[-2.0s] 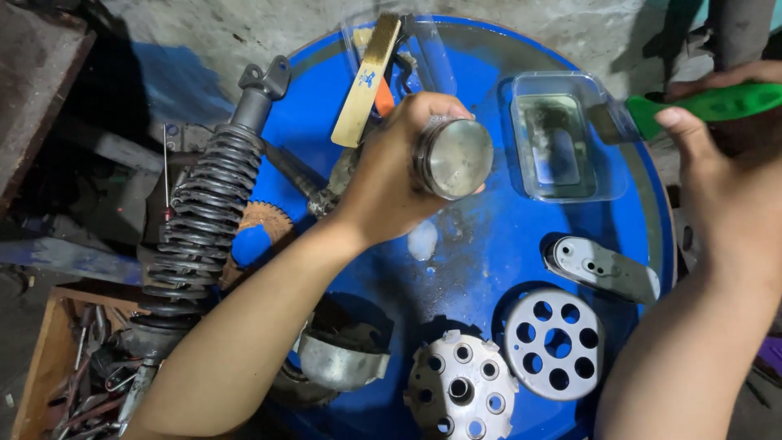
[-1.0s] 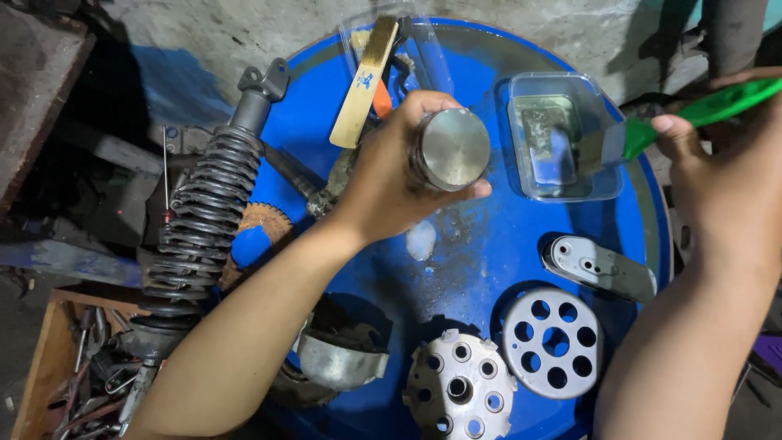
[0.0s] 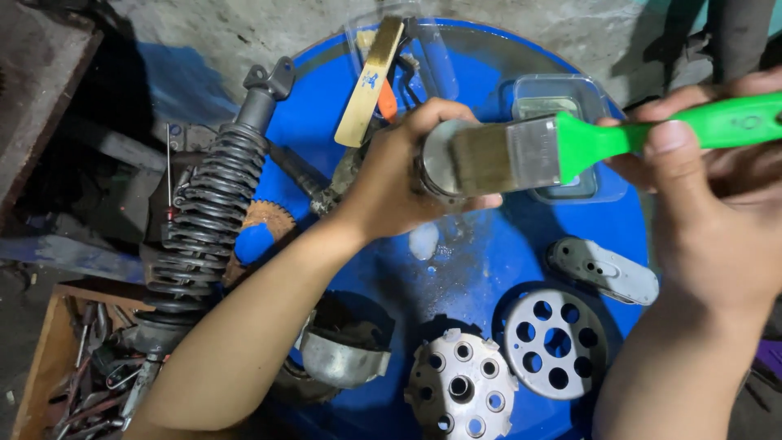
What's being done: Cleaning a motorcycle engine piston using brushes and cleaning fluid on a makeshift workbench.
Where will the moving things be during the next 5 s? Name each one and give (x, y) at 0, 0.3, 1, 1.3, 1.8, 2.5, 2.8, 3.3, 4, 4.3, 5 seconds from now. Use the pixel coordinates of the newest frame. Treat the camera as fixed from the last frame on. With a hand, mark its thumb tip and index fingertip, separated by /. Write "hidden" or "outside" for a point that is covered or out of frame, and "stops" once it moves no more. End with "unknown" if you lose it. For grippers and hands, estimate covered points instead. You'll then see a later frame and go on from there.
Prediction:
silver metal piston: (447, 160) (447, 159) (464, 160) (453, 132) (457, 133) (442, 137) (431, 133) (457, 166) stops
green-handled paintbrush: (611, 141) (614, 134) (644, 113) (617, 131) (634, 114) (630, 120) (617, 136) (631, 126) (596, 149) (630, 127) (607, 146)
left hand: (493, 206)/(476, 135) (500, 202)/(482, 125) (434, 119)/(480, 108) (414, 95)/(455, 68) (435, 117)/(449, 79) (457, 129)/(454, 147) (488, 184)/(470, 125) (475, 194)/(475, 124) (471, 196)/(482, 121) (485, 193)/(477, 101) (482, 193)/(473, 102)
right hand: (667, 127)/(731, 91) (674, 124)/(737, 92) (725, 111)/(714, 94) (684, 122)/(736, 89) (694, 103)/(691, 93) (717, 126)/(706, 103) (714, 138)/(702, 116) (718, 111)/(705, 105) (646, 134)/(713, 103) (696, 110)/(690, 100) (666, 137)/(728, 88)

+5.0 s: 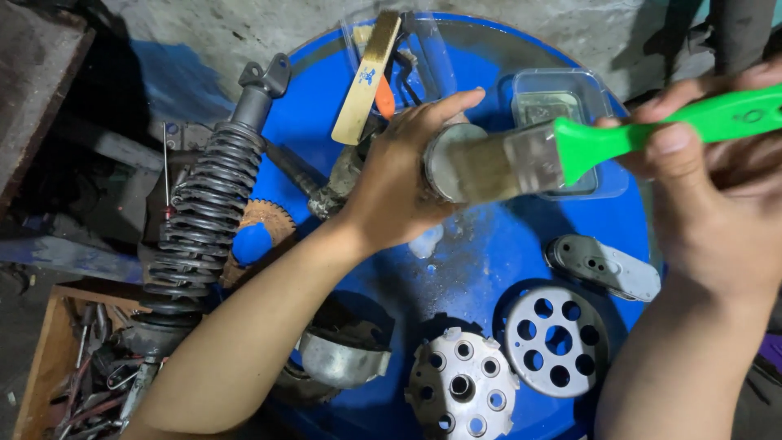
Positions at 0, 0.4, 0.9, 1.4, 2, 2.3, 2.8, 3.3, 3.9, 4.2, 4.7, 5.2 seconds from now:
silver metal piston: (452, 163) (450, 160) (458, 168) (457, 174) (451, 159) (453, 161) (450, 151) (446, 148) (443, 144) (444, 145) (453, 129) (436, 131)
green-handled paintbrush: (608, 142) (616, 130) (624, 121) (609, 133) (604, 141) (615, 134) (611, 141) (624, 128) (629, 111) (630, 118) (619, 130) (617, 130)
left hand: (481, 191)/(472, 97) (479, 187)/(472, 96) (483, 199)/(468, 85) (480, 199)/(477, 123) (476, 200)/(474, 114) (469, 202)/(475, 118) (496, 206)/(476, 118) (449, 131)/(471, 118) (409, 85)/(474, 100) (423, 98)/(445, 148) (407, 91)/(460, 82) (382, 86)/(451, 87)
right hand: (669, 132)/(734, 81) (692, 121)/(689, 96) (693, 109)/(713, 85) (663, 120)/(732, 81) (659, 126)/(720, 94) (686, 119)/(737, 76) (680, 126)/(738, 77) (699, 118)/(749, 76) (694, 103)/(750, 59) (702, 129)/(691, 102) (688, 133)/(690, 105) (671, 132)/(751, 86)

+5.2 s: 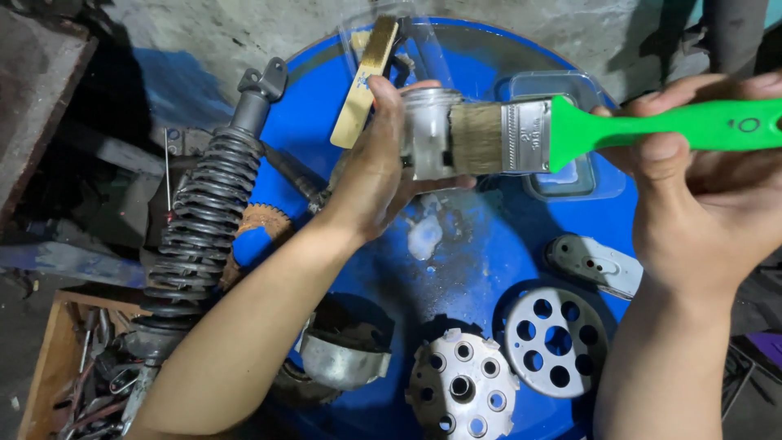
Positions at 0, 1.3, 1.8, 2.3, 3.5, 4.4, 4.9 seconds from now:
silver metal piston: (431, 134) (424, 130) (440, 127) (437, 143) (457, 164) (458, 166) (448, 159)
green-handled paintbrush: (608, 132) (603, 141) (604, 145) (603, 145) (600, 139) (613, 137) (620, 144)
left hand: (377, 91)/(446, 91) (380, 70)/(442, 95) (409, 98)/(450, 82) (413, 95)/(446, 107) (491, 194)/(473, 147) (489, 197)/(469, 139) (480, 194)/(465, 124)
right hand: (660, 133)/(737, 88) (627, 144)/(712, 109) (650, 146)/(737, 103) (648, 150)/(736, 100) (639, 141)/(719, 110) (641, 148)/(724, 123) (689, 164)/(685, 119)

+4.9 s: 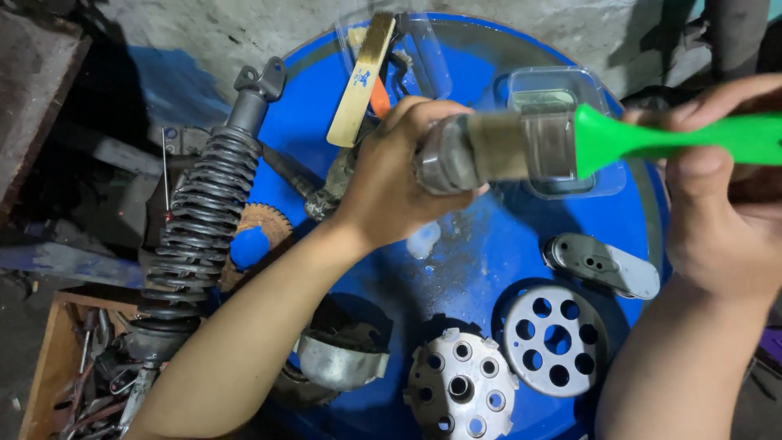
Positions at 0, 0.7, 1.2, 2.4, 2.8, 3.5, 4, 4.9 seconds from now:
silver metal piston: (447, 156) (447, 160) (444, 168) (457, 174) (458, 167) (442, 161) stops
green-handled paintbrush: (623, 141) (627, 132) (616, 132) (602, 144) (617, 126) (619, 139) (617, 142) (596, 148)
left hand: (480, 192)/(465, 120) (487, 185)/(456, 122) (468, 187)/(452, 115) (483, 194)/(452, 81) (482, 193)/(441, 67) (477, 184)/(465, 120) stops
right hand: (694, 161)/(690, 114) (698, 131)/(685, 110) (680, 123)/(740, 85) (627, 145)/(725, 123) (672, 136)/(671, 120) (683, 126)/(686, 107) (690, 136)/(679, 115) (644, 149)/(717, 107)

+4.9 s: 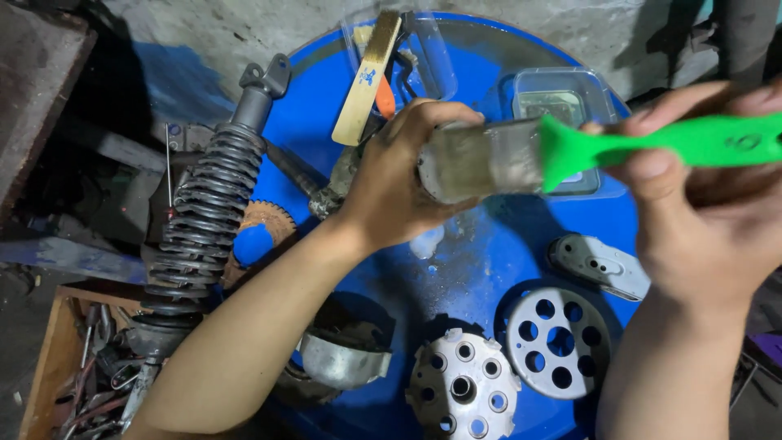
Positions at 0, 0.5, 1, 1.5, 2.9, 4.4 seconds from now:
silver metal piston: (450, 163) (446, 156) (439, 141) (440, 154) (425, 133) (439, 127)
green-handled paintbrush: (601, 149) (623, 147) (623, 126) (633, 119) (593, 167) (592, 145)
left hand: (484, 195)/(470, 121) (482, 184)/(465, 113) (490, 180)/(449, 99) (420, 114)/(452, 97) (423, 108)/(462, 120) (384, 87)/(449, 79)
right hand: (650, 150)/(724, 108) (683, 138)/(678, 119) (694, 153)/(685, 114) (727, 139)/(710, 103) (624, 168)/(713, 138) (631, 144)/(718, 121)

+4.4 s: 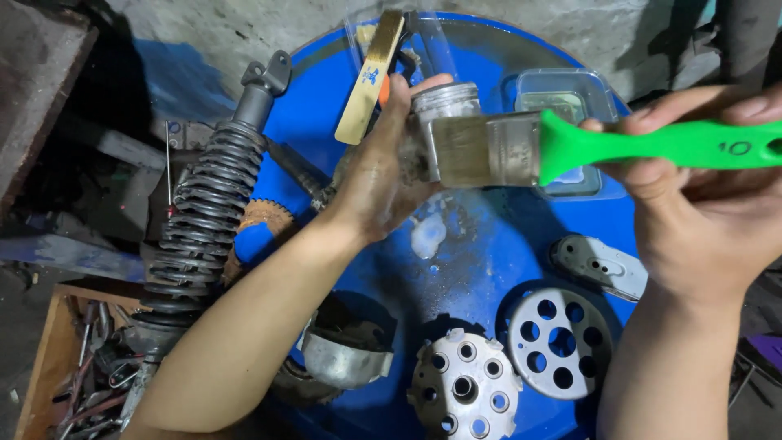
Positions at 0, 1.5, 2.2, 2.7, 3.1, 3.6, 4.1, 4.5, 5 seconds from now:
silver metal piston: (445, 127) (451, 137) (452, 132) (438, 138) (451, 131) (444, 132) (444, 144) (433, 134) (446, 129)
green-handled paintbrush: (599, 147) (593, 157) (602, 142) (604, 139) (605, 136) (606, 137) (605, 138) (619, 125) (606, 138)
left hand: (391, 87)/(454, 79) (430, 94)/(463, 121) (406, 87)/(467, 88) (375, 80)/(465, 85) (423, 92)/(467, 111) (397, 85)/(462, 89) (407, 80)/(483, 112) (381, 71)/(473, 113) (403, 85)/(465, 113)
right hand: (638, 146)/(726, 124) (617, 171)/(704, 126) (635, 151)/(721, 106) (633, 144)/(723, 111) (636, 144)/(726, 103) (643, 152)/(731, 112) (631, 148)/(719, 108) (667, 140)/(737, 106) (634, 150)/(712, 114)

